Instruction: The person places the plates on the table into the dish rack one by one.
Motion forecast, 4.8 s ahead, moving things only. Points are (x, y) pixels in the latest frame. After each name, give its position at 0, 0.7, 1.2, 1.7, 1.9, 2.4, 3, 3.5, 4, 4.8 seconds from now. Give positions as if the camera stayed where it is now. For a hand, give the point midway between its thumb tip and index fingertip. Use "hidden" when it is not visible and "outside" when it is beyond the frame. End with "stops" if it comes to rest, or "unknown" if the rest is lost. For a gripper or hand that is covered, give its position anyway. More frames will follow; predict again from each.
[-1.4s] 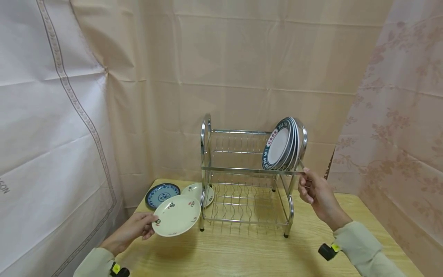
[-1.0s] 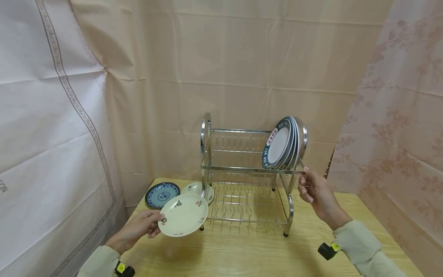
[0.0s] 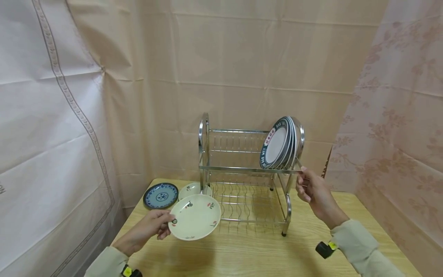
cream plate with floral pattern: (195, 217) (204, 219) (210, 220) (216, 221) (219, 221) (224, 222) (230, 222) (232, 224) (236, 224) (249, 215)
left hand: (177, 220) (186, 220) (190, 221) (196, 220) (199, 220) (204, 220) (209, 221) (212, 222) (215, 224) (202, 195)
right hand: (301, 175) (301, 174) (301, 174) (301, 175) (302, 176) (286, 196) (268, 218) (258, 227) (258, 224) (271, 216)

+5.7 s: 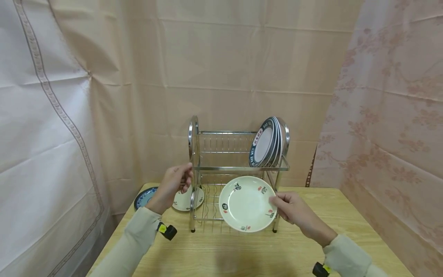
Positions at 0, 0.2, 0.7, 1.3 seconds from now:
cream plate with floral pattern: (248, 204) (250, 201) (252, 191) hidden
right hand: (270, 203) (271, 199) (274, 188) unknown

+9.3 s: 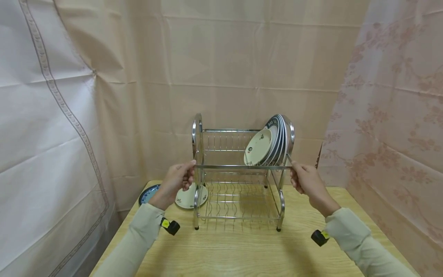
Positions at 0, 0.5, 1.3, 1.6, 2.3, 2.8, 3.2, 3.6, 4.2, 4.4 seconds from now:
left hand: (195, 168) (180, 175) (154, 193) (150, 198) (145, 206) (145, 210) stops

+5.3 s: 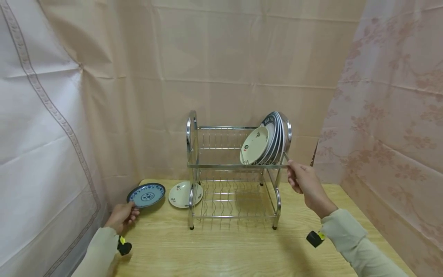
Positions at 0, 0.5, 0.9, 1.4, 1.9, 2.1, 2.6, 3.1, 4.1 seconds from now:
blue patterned plate: (146, 195) (141, 193) (143, 191) (148, 188) (156, 188) (159, 189) (163, 192) (170, 198) (185, 205)
left hand: (137, 208) (131, 206) (131, 205) (135, 202) (140, 202) (143, 202) (147, 205) (153, 208) (165, 213)

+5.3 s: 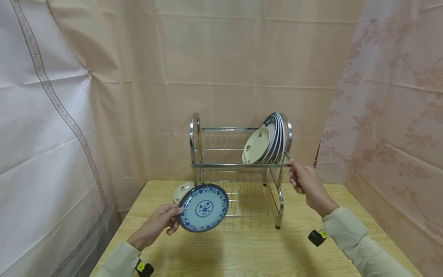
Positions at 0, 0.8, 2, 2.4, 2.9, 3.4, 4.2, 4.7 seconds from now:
blue patterned plate: (204, 208) (210, 210) (220, 214) (222, 214) (228, 208) (235, 209) (240, 210) (241, 205)
left hand: (184, 213) (189, 214) (199, 218) (200, 219) (195, 214) (191, 187) (194, 166) (195, 166)
right hand: (291, 168) (266, 194) (244, 217) (247, 215) (254, 210) (259, 209) (265, 209) (269, 204)

